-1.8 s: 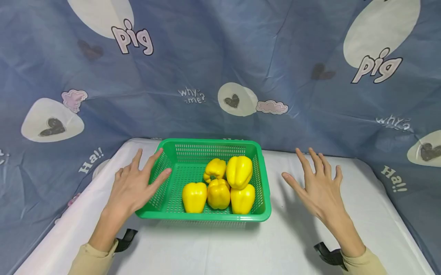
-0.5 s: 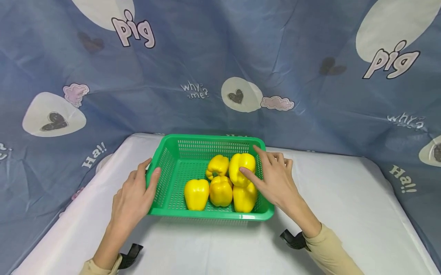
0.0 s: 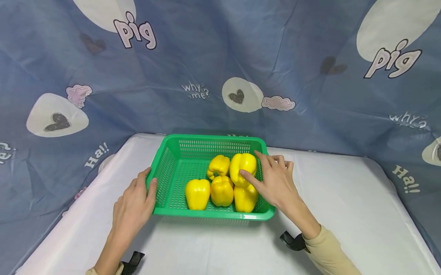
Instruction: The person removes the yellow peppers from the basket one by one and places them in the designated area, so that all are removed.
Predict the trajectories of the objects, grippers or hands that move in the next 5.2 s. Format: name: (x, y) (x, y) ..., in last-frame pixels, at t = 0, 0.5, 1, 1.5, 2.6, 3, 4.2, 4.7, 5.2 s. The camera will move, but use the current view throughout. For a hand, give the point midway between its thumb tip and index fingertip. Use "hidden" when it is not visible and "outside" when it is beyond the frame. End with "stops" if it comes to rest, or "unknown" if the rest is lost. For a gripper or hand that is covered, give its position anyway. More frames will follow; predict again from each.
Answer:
yellow bell pepper: (243, 169) (241, 169) (241, 170) (248, 164) (279, 149) (283, 151) (274, 159) stops
right hand: (243, 162) (241, 164) (239, 166) (248, 162) (280, 143) (284, 144) (272, 154) stops

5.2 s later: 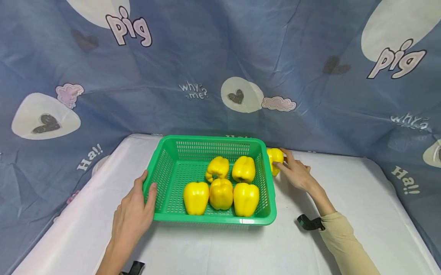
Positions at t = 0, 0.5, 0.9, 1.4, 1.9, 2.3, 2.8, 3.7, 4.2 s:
right hand: (273, 154) (272, 156) (272, 155) (274, 153) (274, 149) (259, 153) (232, 171) (211, 198) (210, 199)

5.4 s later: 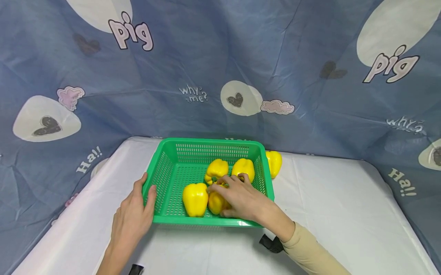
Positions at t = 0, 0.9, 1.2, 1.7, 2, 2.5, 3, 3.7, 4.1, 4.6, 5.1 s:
yellow bell pepper: (219, 200) (217, 201) (217, 199) (220, 195) (229, 192) (244, 186) (251, 186) (252, 176) (265, 166) (278, 161) (282, 168)
right hand: (210, 202) (209, 205) (210, 205) (213, 203) (222, 198) (235, 188) (240, 192) (247, 182) (258, 172) (272, 164) (277, 165)

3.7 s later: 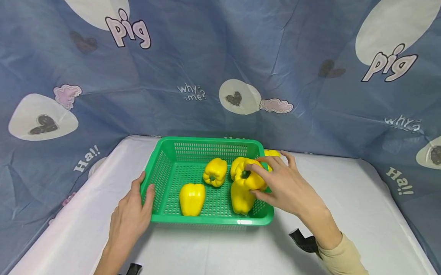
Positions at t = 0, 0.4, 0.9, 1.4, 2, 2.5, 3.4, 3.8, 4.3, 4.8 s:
yellow bell pepper: (251, 175) (263, 165) (276, 160) (280, 167) (280, 180) (277, 183) (274, 187) (274, 185) (273, 185) (273, 181)
right hand: (245, 181) (256, 171) (271, 163) (276, 164) (274, 176) (270, 177) (269, 181) (270, 181) (269, 177) (270, 164)

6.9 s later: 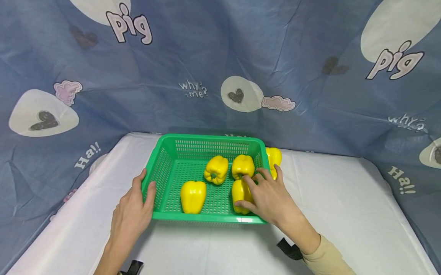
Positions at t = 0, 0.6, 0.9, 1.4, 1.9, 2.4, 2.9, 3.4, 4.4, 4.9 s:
yellow bell pepper: (243, 196) (241, 197) (241, 197) (240, 197) (241, 196) (240, 195) (243, 192) (249, 183) (261, 174) (275, 167)
right hand: (235, 191) (231, 194) (231, 196) (229, 199) (230, 195) (232, 192) (237, 186) (240, 180) (258, 168) (276, 160)

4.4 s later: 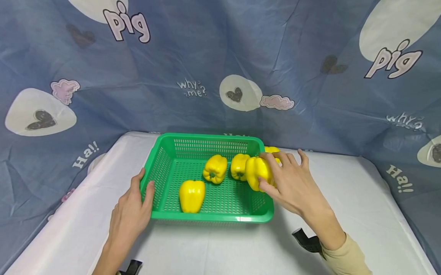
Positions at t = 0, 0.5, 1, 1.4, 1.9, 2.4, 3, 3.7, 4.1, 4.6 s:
yellow bell pepper: (260, 173) (274, 166) (287, 162) (292, 162) (292, 165) (291, 164) (291, 163) stops
right hand: (257, 167) (275, 159) (286, 154) (290, 154) (291, 157) (291, 156) (287, 152) (278, 151) (265, 152) (254, 155)

